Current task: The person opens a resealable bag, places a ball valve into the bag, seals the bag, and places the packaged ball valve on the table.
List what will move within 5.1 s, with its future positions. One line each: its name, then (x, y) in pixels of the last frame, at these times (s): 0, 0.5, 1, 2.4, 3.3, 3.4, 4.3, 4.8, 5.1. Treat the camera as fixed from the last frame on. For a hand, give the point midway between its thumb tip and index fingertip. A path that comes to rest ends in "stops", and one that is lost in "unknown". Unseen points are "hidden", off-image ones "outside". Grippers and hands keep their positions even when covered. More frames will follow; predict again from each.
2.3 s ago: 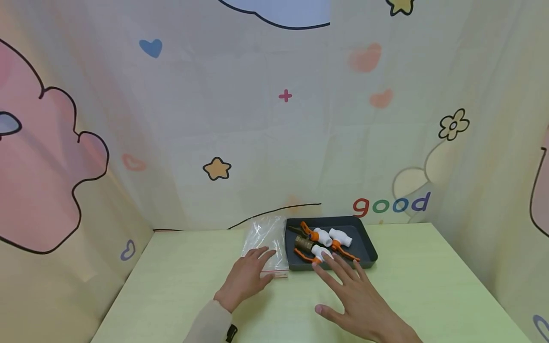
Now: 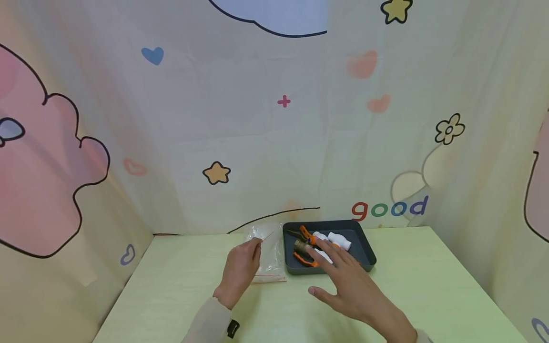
clear resealable bag with red zip line: (265, 242) (275, 234) (288, 230) (287, 236) (283, 241) (284, 242) (291, 246) (291, 269) (287, 271)
left hand: (264, 241) (268, 232) (279, 229) (297, 243) (289, 252) (286, 253) (278, 254) (273, 257) (270, 256)
right hand: (307, 262) (299, 245) (294, 237) (296, 234) (309, 243) (312, 242) (318, 247) (309, 256) (307, 254)

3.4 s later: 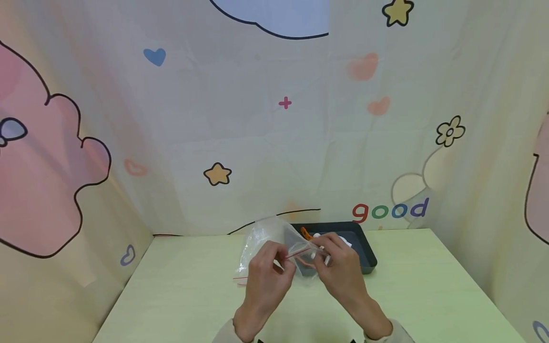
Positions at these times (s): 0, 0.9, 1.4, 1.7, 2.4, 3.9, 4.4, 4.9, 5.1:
clear resealable bag with red zip line: (285, 243) (291, 247) (292, 270) (288, 272) (283, 272) (284, 276) stops
left hand: (287, 254) (279, 255) (274, 258) (270, 258) (264, 257) (267, 260) stops
right hand: (313, 244) (319, 248) (310, 257) (308, 255) (307, 255) (298, 252) stops

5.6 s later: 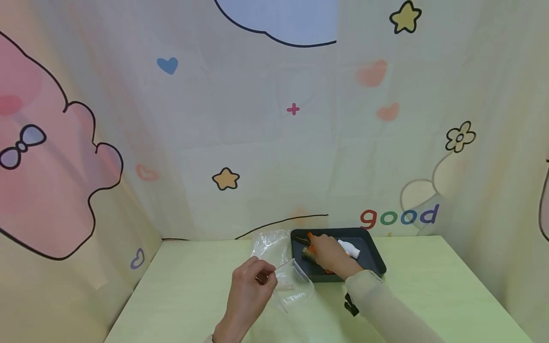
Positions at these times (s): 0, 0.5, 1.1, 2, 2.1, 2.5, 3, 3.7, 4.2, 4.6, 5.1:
clear resealable bag with red zip line: (293, 285) (293, 285) (293, 284) (294, 280) (294, 280) (295, 279) (300, 278) (306, 277) (307, 281) (305, 286) (302, 290)
white ball valve with orange handle: (329, 266) (328, 251) (331, 235) (330, 227) (330, 230) (327, 239) (314, 261) (310, 271) (307, 277) (304, 287) (301, 300)
left hand: (275, 268) (275, 269) (276, 267) (278, 264) (278, 264) (279, 263) (286, 260) (294, 259) stops
right hand: (314, 248) (321, 237) (327, 225) (332, 225) (332, 228) (332, 241) (319, 261) (310, 267) (303, 270) (300, 274) (299, 277)

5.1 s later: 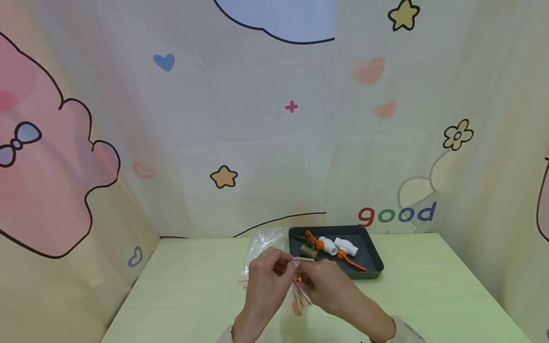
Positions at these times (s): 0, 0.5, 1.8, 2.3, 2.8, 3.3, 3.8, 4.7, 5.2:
clear resealable bag with red zip line: (300, 288) (299, 288) (302, 286) (297, 289) (307, 293) (308, 302) stops
white ball valve with orange handle: (298, 297) (297, 301) (293, 296) (299, 303) (310, 306) (310, 317) stops
left hand: (294, 256) (289, 255) (285, 250) (282, 250) (287, 253) (305, 260) (306, 270) stops
right hand: (297, 275) (300, 274) (302, 284) (311, 268) (316, 265) (312, 268) stops

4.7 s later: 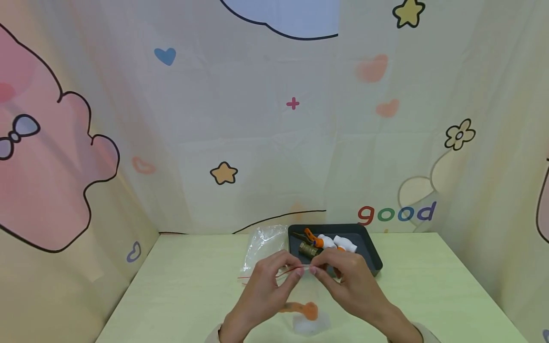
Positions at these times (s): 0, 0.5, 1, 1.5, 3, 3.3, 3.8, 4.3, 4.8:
left hand: (303, 266) (304, 266) (299, 268) (298, 268) (301, 267) (295, 268) (295, 268) (291, 268) (290, 267)

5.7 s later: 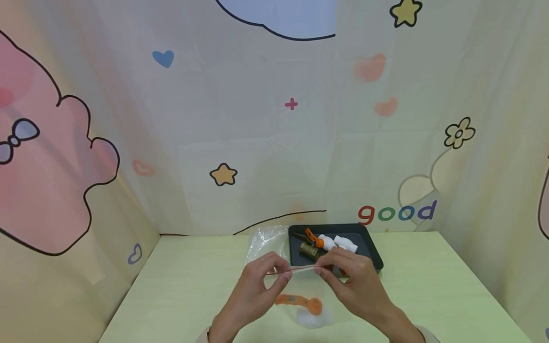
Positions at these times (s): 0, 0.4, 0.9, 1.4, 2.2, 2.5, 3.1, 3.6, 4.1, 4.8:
left hand: (291, 268) (292, 268) (286, 270) (283, 270) (279, 271) (278, 269) (274, 268) (273, 268) (271, 270) (278, 271)
right hand: (314, 265) (316, 265) (318, 264) (320, 261) stops

